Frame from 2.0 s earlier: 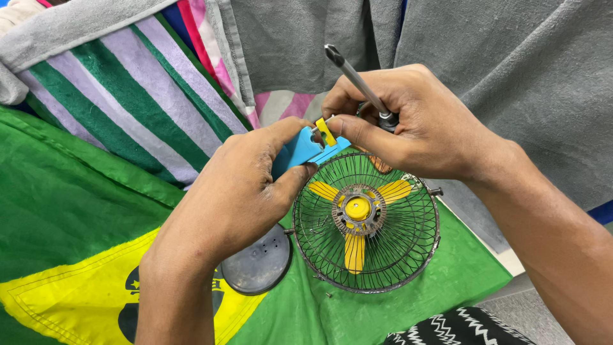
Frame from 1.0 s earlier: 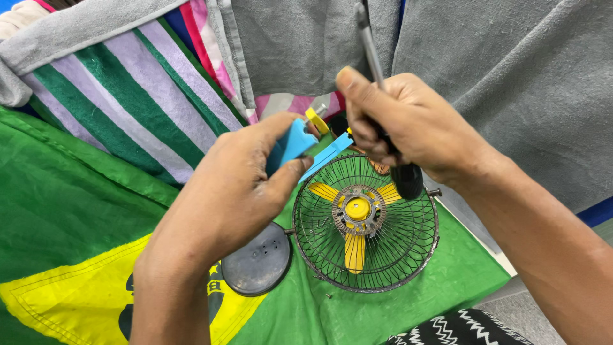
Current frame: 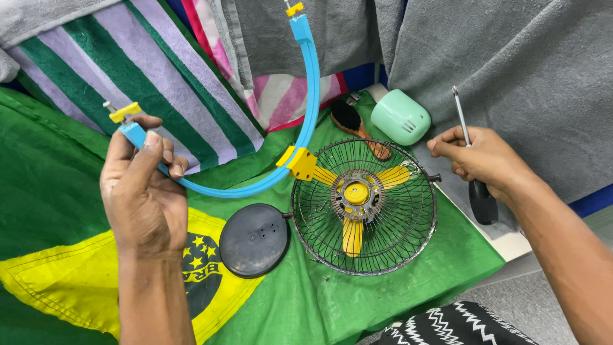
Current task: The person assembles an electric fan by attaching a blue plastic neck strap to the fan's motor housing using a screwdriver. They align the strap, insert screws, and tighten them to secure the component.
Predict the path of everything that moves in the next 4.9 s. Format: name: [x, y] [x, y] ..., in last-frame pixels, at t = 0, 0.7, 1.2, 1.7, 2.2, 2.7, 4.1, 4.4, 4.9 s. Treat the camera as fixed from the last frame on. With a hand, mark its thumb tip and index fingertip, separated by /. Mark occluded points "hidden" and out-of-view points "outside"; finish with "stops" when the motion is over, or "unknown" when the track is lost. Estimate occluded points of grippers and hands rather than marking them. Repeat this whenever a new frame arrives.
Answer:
blue curved plastic strap with yellow fittings: [278, 175] [236, 176] [319, 163] [364, 170] [377, 173] [377, 177] [372, 198] [380, 197] [380, 180]
black-handled screwdriver: [471, 158] [475, 178] [392, 137] [441, 137] [452, 139] [443, 152] [439, 171] [450, 168] [480, 139]
left hand: [153, 136]/[150, 122] [155, 146]/[146, 135] [129, 163]/[144, 147] [165, 165]/[202, 154] [198, 163]/[211, 150] [203, 165]/[221, 153] [188, 188]/[207, 175] [181, 188]/[205, 183] [133, 193]/[177, 188]
right hand: [433, 149]/[434, 150] [431, 166]/[449, 148] [348, 119]/[350, 130] [395, 126]/[388, 133] [407, 126]/[394, 130] [405, 132]/[389, 140] [403, 154]/[387, 161] [416, 150]/[399, 154] [438, 126]/[419, 120]

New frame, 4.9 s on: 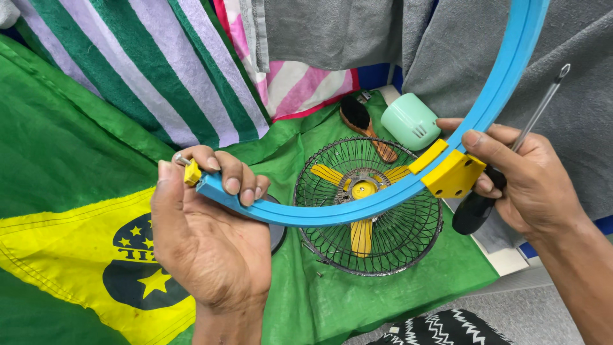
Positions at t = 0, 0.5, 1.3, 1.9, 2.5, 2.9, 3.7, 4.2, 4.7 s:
blue curved plastic strap with yellow fittings: [412, 185] [422, 183] [406, 216] [406, 273] [410, 288] [413, 284] [401, 294] [379, 281] [377, 301]
black-handled screwdriver: [510, 156] [528, 153] [483, 201] [489, 261] [487, 288] [492, 287] [510, 209] [498, 220] [513, 224]
left hand: [159, 166]/[205, 167] [156, 168]/[202, 140] [258, 190]/[249, 167] [284, 216]/[281, 199] [293, 210]/[286, 199] [290, 206]/[291, 200] [293, 173]/[294, 171] [300, 166]/[299, 173] [291, 160]/[295, 159]
right hand: [469, 138]/[448, 130] [481, 134]/[459, 126] [442, 182]/[428, 175] [445, 252]/[442, 254] [451, 263]/[443, 271] [456, 256]/[456, 278] [483, 171]/[475, 188] [473, 189]/[473, 208] [497, 194]/[466, 189]

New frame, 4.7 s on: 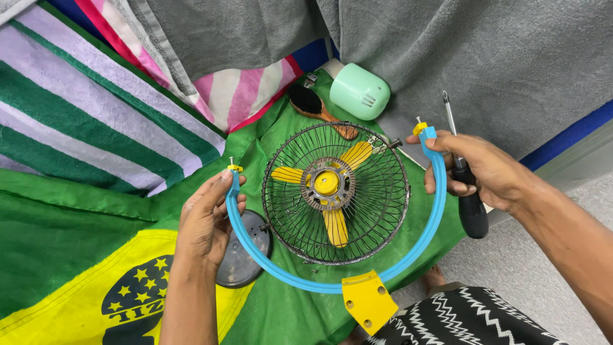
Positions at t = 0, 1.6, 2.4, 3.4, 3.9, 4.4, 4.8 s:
blue curved plastic strap with yellow fittings: [352, 286] [328, 280] [93, 292] [40, 274] [81, 274] [91, 298] outside
black-handled screwdriver: [460, 165] [437, 158] [422, 128] outside [127, 18] [175, 92] [160, 128]
left hand: [226, 176]/[234, 172] [185, 183]/[188, 172] outside [37, 65]/[4, 48] [83, 77]/[51, 51] [122, 136]/[92, 121] [108, 164]/[83, 147]
right hand: [434, 141]/[411, 144] [405, 137]/[381, 142] [379, 116]/[359, 124] [38, 43]/[34, 17] [77, 50]/[107, 44] [133, 121]/[162, 114] [124, 135]/[128, 123]

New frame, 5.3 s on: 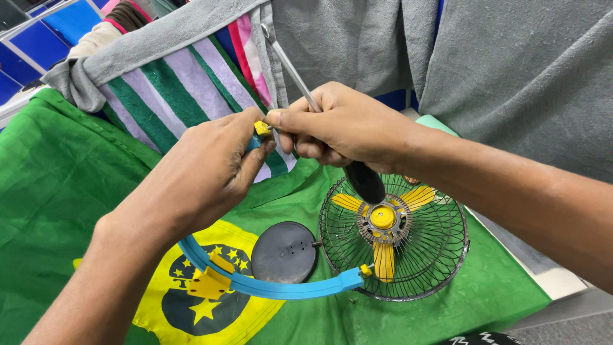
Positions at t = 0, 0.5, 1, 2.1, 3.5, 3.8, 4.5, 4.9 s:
blue curved plastic strap with yellow fittings: [222, 274] [249, 264] [286, 259] [230, 290] [189, 326] [185, 325] [123, 329] [141, 300]
black-handled screwdriver: [320, 115] [325, 105] [321, 110] [346, 154] [341, 288] [331, 281] [312, 325] [335, 266]
small silver screw: hidden hidden hidden hidden hidden hidden outside [303, 291]
left hand: [271, 147]/[258, 139] [272, 155]/[272, 148] [269, 161]/[270, 146] [207, 186]/[206, 202] [174, 231]/[179, 243] [174, 230]/[179, 242] [95, 237]/[118, 232] [86, 229]/[109, 216]
right hand: [274, 118]/[290, 146] [280, 140]/[266, 110] [270, 141]/[262, 120] [308, 160]/[301, 158] [333, 286]/[332, 270] [332, 291]/[330, 283] outside [302, 288]/[302, 285]

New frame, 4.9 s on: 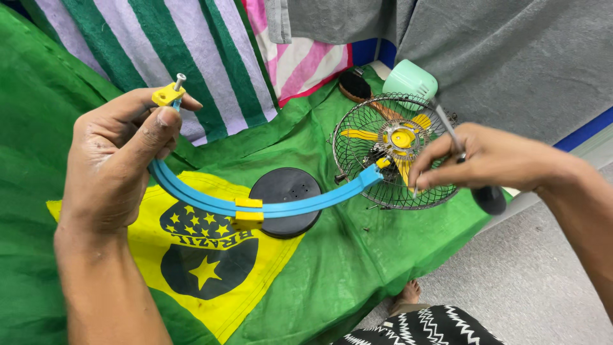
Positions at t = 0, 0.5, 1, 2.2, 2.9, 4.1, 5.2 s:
blue curved plastic strap with yellow fittings: [250, 210] [288, 193] [384, 148] [396, 132] [415, 103] [342, 173] [324, 169]
black-handled screwdriver: [464, 158] [441, 59] outside [521, 39] [559, 30] [463, 88] [408, 170]
small silver screw: [415, 192] [374, 53] outside hidden hidden hidden hidden
left hand: [175, 113]/[191, 104] [248, 98]/[255, 90] [296, 43]/[308, 44] [267, 59]/[272, 70] [312, 31]/[297, 54] [245, 122]/[247, 121] [246, 108]/[246, 107]
right hand: [419, 187]/[408, 188] [385, 63]/[369, 49] outside [478, 56]/[462, 47] [514, 27]/[498, 24] [439, 83]/[428, 84] [383, 209]/[379, 152]

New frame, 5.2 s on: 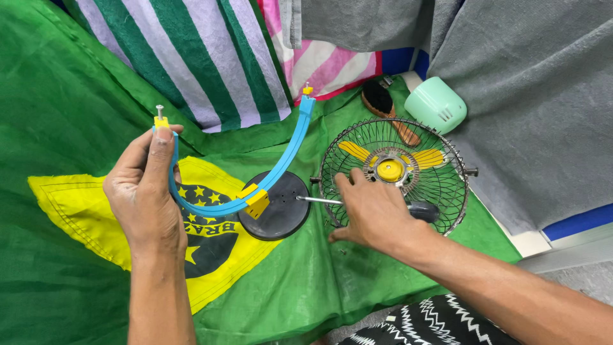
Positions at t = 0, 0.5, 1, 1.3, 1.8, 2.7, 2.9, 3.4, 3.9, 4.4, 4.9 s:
blue curved plastic strap with yellow fittings: [251, 196] [263, 216] [251, 242] [251, 239] [259, 241] [278, 230] [284, 226] [290, 244] [302, 237] [298, 236] [295, 241]
black-handled screwdriver: [369, 205] [389, 217] [402, 207] [416, 164] [431, 100] [476, 101] [481, 105] [488, 108] [497, 109] [501, 113] [499, 117]
fan head with wire cage and yellow blades: [391, 174] [396, 172] [392, 169] [380, 170] [393, 160] [401, 151] [406, 152] [412, 152] [421, 149] stops
left hand: [165, 130]/[174, 127] [216, 136]/[222, 133] [245, 138]/[249, 144] [253, 143]/[258, 146] [247, 134]/[250, 136] [292, 144]/[286, 102] [293, 146]/[290, 111] [323, 140]/[327, 112] [332, 132]/[339, 107] [317, 130]/[320, 108] [341, 139]/[347, 110]
right hand: [333, 242]/[343, 181] [378, 239]/[351, 178] [379, 236]/[370, 176] [391, 195]/[400, 160] [400, 140]/[403, 113] [430, 105]/[436, 108] [436, 105]/[442, 111] [443, 105]/[452, 110] [454, 101]/[461, 108] [458, 103]/[466, 109] [455, 108]/[462, 113]

